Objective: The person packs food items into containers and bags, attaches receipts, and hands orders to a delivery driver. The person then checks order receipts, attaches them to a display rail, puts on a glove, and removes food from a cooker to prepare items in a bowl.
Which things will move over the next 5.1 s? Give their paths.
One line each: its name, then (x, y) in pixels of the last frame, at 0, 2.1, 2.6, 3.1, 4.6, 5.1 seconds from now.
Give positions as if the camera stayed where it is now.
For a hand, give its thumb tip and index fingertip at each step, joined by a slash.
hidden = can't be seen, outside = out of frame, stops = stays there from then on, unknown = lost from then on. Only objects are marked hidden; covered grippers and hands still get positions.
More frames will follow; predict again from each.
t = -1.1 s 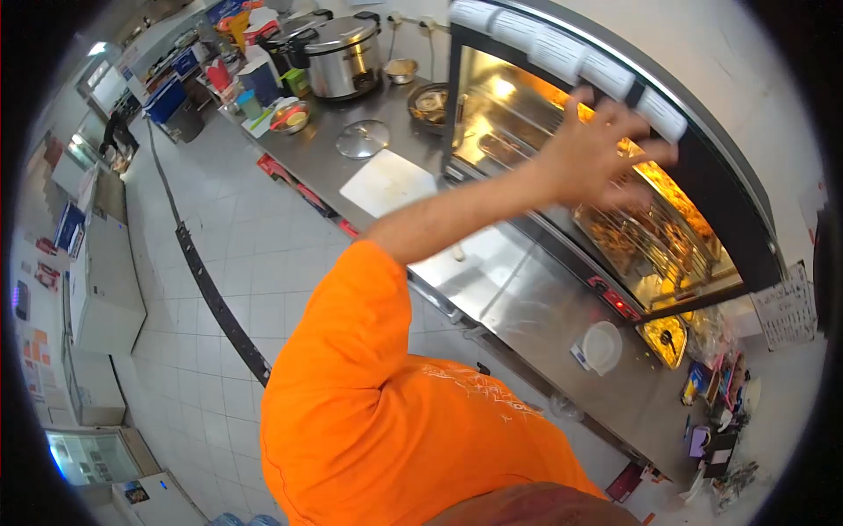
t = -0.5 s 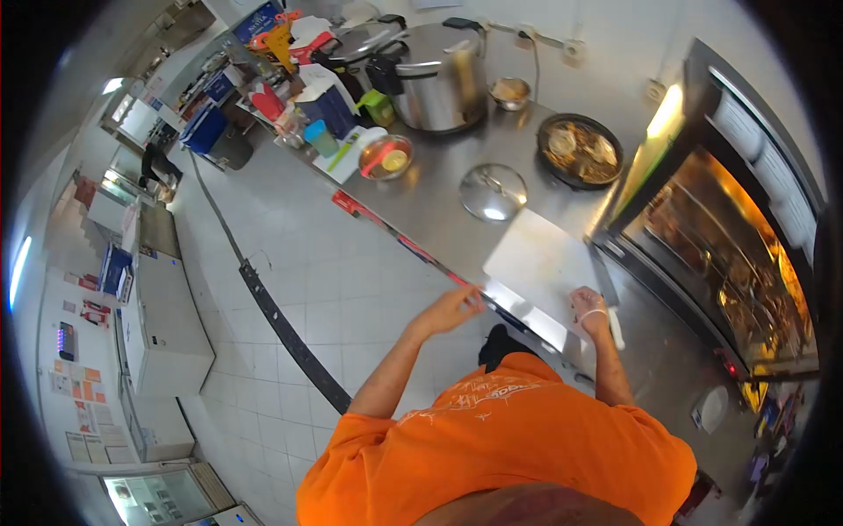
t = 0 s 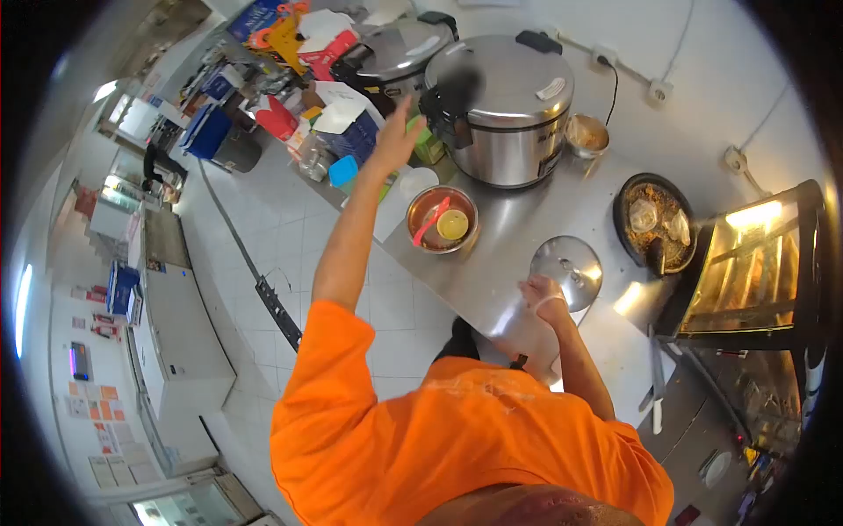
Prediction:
large steel rice cooker lid: (501, 76) hidden hidden hidden (494, 104) (494, 104)
white rice ball: hidden hidden hidden hidden (454, 223) (405, 200)
clear plastic wrap sheet: hidden hidden hidden hidden (456, 226) (413, 182)

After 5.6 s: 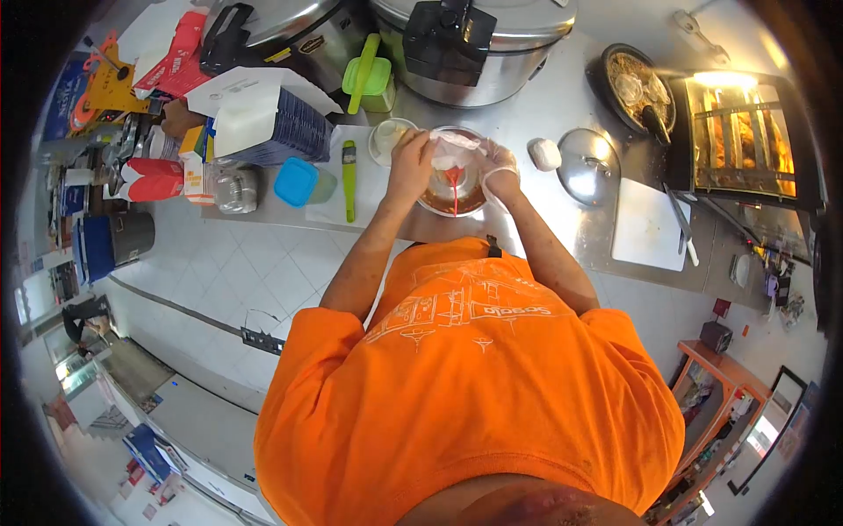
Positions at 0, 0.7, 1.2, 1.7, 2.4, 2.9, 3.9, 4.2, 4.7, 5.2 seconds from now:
white rice ball: (450, 159) (459, 180) hidden hidden hidden (456, 178) stops
white rice ball: (544, 154) (544, 154) (544, 154) (544, 154) (544, 154) (544, 154) (544, 154) (543, 151) (538, 162) (558, 120)
clear plastic wrap sheet: (454, 145) (451, 120) (471, 147) (441, 149) (426, 141) (413, 149) (535, 206) (529, 210) (529, 191) (526, 145)
clear plastic wrap sheet: (544, 154) (544, 154) (544, 154) (544, 154) (544, 154) (544, 154) (544, 154) (544, 151) (541, 162) (563, 119)
left hand: (434, 141)/(430, 138) (415, 125)/(416, 115) (425, 140)/(442, 137) (396, 148)/(423, 143) (404, 153)/(425, 145) (378, 146)/(402, 142) (552, 242)/(543, 212) (541, 232)/(538, 206) (544, 208)/(527, 168) (543, 151)/(518, 120)
right hand: (475, 150)/(468, 144) (485, 117)/(479, 116) (494, 99)/(497, 94) (433, 169)/(432, 155) (429, 156)/(435, 151) (460, 160)/(461, 144) (576, 212)/(589, 209) (550, 163)/(567, 146) (543, 161)/(553, 151) (565, 122)/(575, 113)

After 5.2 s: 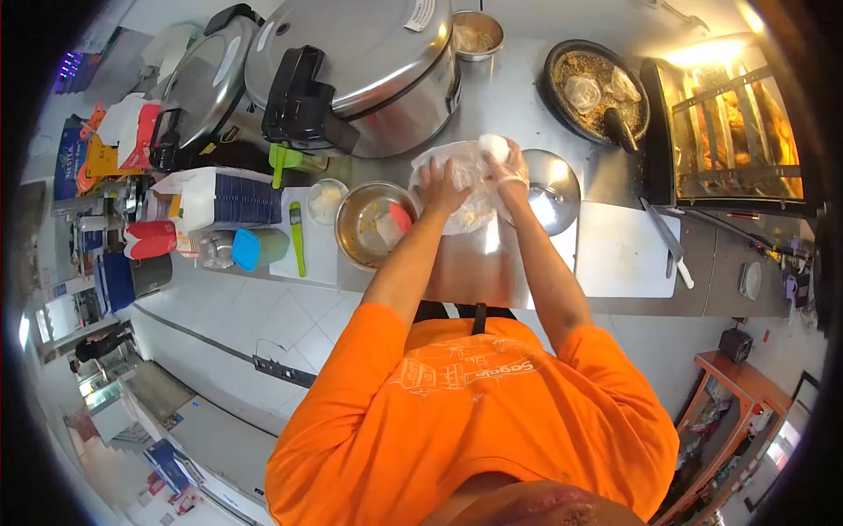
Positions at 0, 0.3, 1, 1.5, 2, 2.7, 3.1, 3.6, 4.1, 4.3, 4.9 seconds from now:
white rice ball: (494, 149) (483, 185) (381, 194) (377, 223) (378, 234) (364, 247) stops
clear plastic wrap sheet: (458, 184) (448, 171) (448, 171) (448, 171) (448, 171) (448, 171) (448, 171) (448, 171) (448, 171) (448, 171) hidden
clear plastic wrap sheet: (494, 149) (481, 185) (367, 199) (356, 218) (354, 212) (419, 211) (484, 209) (463, 172) (480, 186) (471, 180) (472, 187)
left hand: (474, 189)/(446, 159) (449, 160)/(459, 164) (342, 217)/(339, 197) (316, 231)/(313, 211) (321, 231)/(316, 201) (353, 199)/(364, 203) (469, 233)/(453, 209) (454, 203)/(420, 194) (464, 224)/(438, 218) stops
right hand: (484, 156)/(501, 141) (469, 201)/(484, 168) (358, 205)/(364, 183) (344, 219)/(344, 212) (321, 205)/(322, 197) (460, 184)/(467, 180) (527, 234)/(521, 230) (510, 148)/(514, 148) (462, 153)/(464, 155) (466, 161)/(464, 167) (482, 135)/(481, 133)

